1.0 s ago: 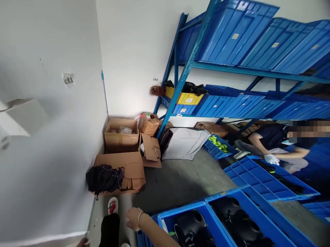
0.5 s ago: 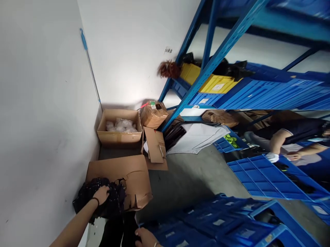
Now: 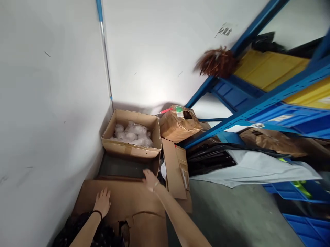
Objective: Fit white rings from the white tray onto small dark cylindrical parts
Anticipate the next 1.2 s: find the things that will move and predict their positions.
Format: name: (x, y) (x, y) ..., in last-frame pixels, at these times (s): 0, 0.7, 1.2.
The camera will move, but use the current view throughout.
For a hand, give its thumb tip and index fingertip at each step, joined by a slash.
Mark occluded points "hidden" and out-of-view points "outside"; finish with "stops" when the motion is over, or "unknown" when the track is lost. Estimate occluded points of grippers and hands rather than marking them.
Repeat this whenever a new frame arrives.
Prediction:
left hand: (106, 203)/(109, 191) (120, 167)/(124, 158) (117, 178)/(121, 170)
right hand: (144, 179)/(142, 172) (134, 164)/(135, 165) unknown

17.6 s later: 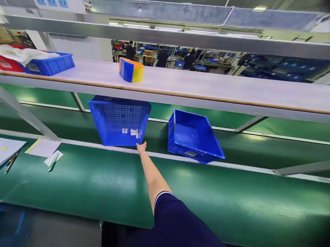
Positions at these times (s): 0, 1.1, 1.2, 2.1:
shallow blue plastic bin: (121, 121) (119, 129) (119, 131) (116, 131)
right hand: (138, 142)/(141, 140) (136, 131)/(138, 133) (136, 133)/(138, 134) (122, 149)/(124, 149)

